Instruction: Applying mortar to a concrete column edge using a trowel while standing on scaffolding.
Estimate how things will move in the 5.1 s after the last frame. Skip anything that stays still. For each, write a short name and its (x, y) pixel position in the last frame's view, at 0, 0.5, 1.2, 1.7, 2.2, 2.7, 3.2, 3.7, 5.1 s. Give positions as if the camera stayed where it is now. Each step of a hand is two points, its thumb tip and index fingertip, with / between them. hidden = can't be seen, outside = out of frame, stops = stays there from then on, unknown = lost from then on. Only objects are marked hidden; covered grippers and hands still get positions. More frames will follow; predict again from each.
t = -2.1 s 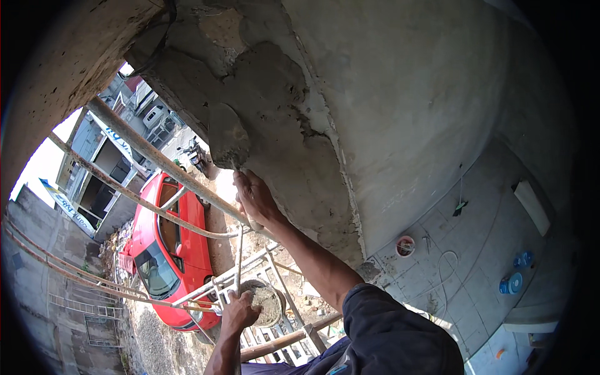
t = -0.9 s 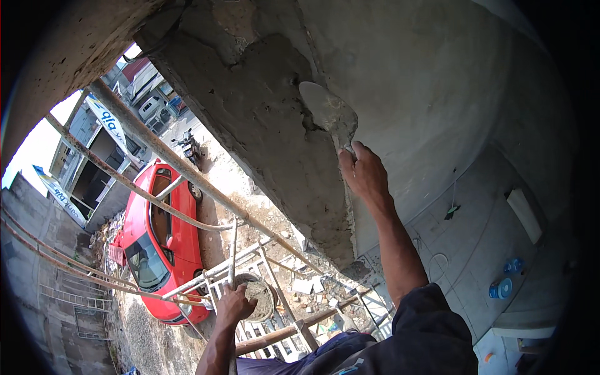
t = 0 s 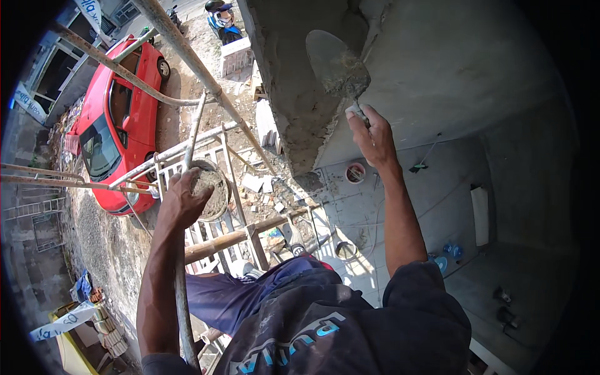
mortar trowel with pale handle: (343, 74) (275, 192) (212, 189) (212, 201) (224, 201) (217, 204) (236, 185) (364, 108) (328, 1)
left hand: (212, 191)/(198, 172) (201, 206)/(185, 186) (208, 206)/(195, 188) (210, 205)/(196, 185) (212, 208)/(197, 186) (212, 209)/(196, 187) (196, 204)/(188, 190) (193, 200)/(188, 187) (187, 200)/(179, 184)
right hand: (352, 117)/(356, 123) (287, 209)/(292, 205) (227, 197)/(229, 194) (216, 203)/(227, 202) (232, 204)/(240, 201) (227, 208)/(238, 206) (257, 205)/(261, 210) (320, 136)/(324, 127) (307, 14)/(279, 8)

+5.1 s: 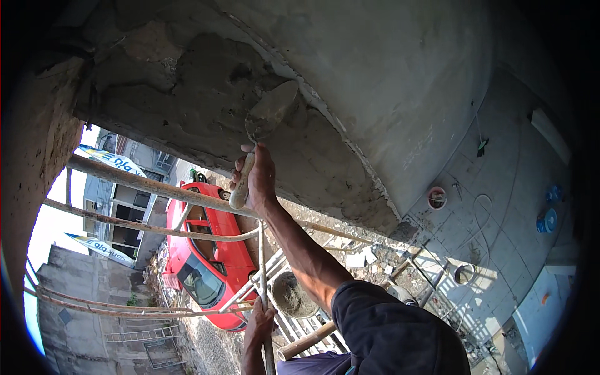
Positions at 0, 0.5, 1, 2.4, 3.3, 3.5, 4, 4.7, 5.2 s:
mortar trowel with pale handle: (265, 118) (234, 101) (173, 93) (318, 135) (329, 131) (308, 117) (270, 132) (189, 104) (258, 133)
right hand: (260, 144)/(243, 150) (226, 130)/(215, 137) (166, 123)/(165, 137) (327, 159)/(323, 167) (328, 154)/(325, 165) (315, 149)/(313, 161) (268, 158)/(256, 167) (183, 137)/(179, 151) (261, 161)/(254, 172)

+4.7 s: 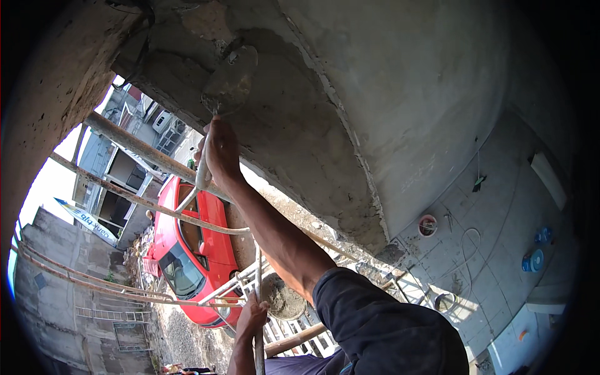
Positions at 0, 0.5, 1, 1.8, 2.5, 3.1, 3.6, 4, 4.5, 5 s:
mortar trowel with pale handle: (226, 90) (283, 132) (248, 96) (311, 136) (314, 257) (283, 291) (286, 300) (304, 292) stops
left hand: (263, 304)/(255, 296) (265, 302)/(257, 294) (264, 303)/(256, 294) (265, 301)/(259, 296) (270, 319)/(257, 312) (290, 357)/(269, 336) (287, 357)/(272, 338) (277, 340)/(280, 336) (263, 330)/(284, 336) (250, 333)/(276, 328)
right hand: (214, 120)/(205, 133) (282, 158)/(272, 168) (253, 122)/(247, 137) (313, 160)/(308, 170) (334, 273)/(337, 269) (294, 288)/(299, 288) (300, 301)/(303, 297) (310, 290)/(316, 287) (306, 308)/(314, 304) (313, 295)/(315, 287)

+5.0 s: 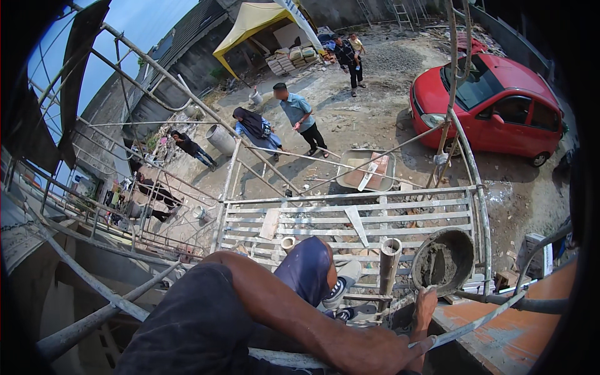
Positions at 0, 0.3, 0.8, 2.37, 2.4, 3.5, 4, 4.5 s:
left hand: (425, 359)/(409, 371) (424, 356)/(417, 361) outside/(414, 358) (369, 367)/(409, 333) (372, 365)/(412, 331) (446, 318)/(469, 299) (442, 318)/(461, 300) (441, 318)/(460, 297)
right hand: (425, 287)/(430, 291) (425, 275)/(424, 281) (425, 278)/(423, 287) (419, 281)/(417, 291) (419, 280)/(415, 290) unknown

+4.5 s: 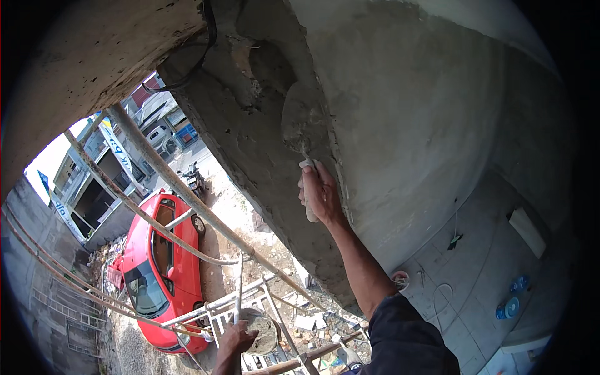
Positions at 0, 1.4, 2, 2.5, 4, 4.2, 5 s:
mortar trowel with pale handle: (304, 126) (265, 325) (270, 342) (260, 336) (282, 326) (290, 303) (428, 161)
left hand: (259, 333)/(246, 324) (266, 368)/(266, 351) (269, 365)/(273, 353) (274, 367)/(275, 354) (254, 354)/(242, 332) (247, 346)/(233, 322) (244, 346)/(229, 325)
right hand: (305, 171)/(300, 172) (275, 325)/(278, 324) (278, 341)/(286, 337) (274, 334)/(277, 330) (293, 337)/(300, 336) (314, 326)/(314, 327) (327, 147)/(365, 145)

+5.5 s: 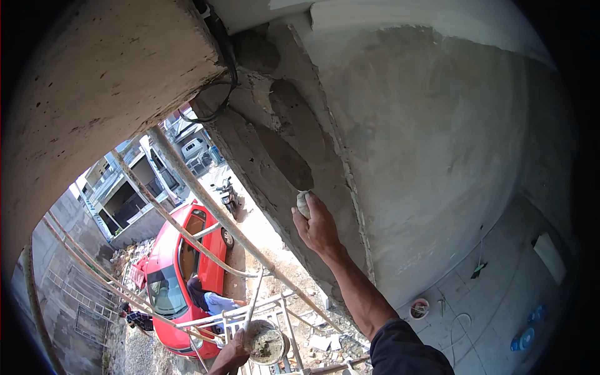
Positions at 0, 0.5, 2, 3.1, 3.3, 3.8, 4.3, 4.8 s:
mortar trowel with pale handle: (292, 166) (283, 96) (277, 342) (270, 354) (276, 353) (300, 320) (410, 180) (281, 94)
left hand: (249, 354)/(238, 333) (245, 350)/(237, 332) (249, 357)/(244, 338) (254, 353)/(250, 334) (252, 354)/(248, 336) (248, 352)/(240, 329) (254, 343)/(252, 326) (251, 351)/(244, 330)
right hand: (293, 207)/(302, 190) (291, 126)/(293, 135) (291, 350)/(294, 346) (285, 355)/(292, 358) (287, 353)/(291, 357) (311, 338)/(306, 339) (326, 202)/(354, 187) (269, 142)/(282, 128)

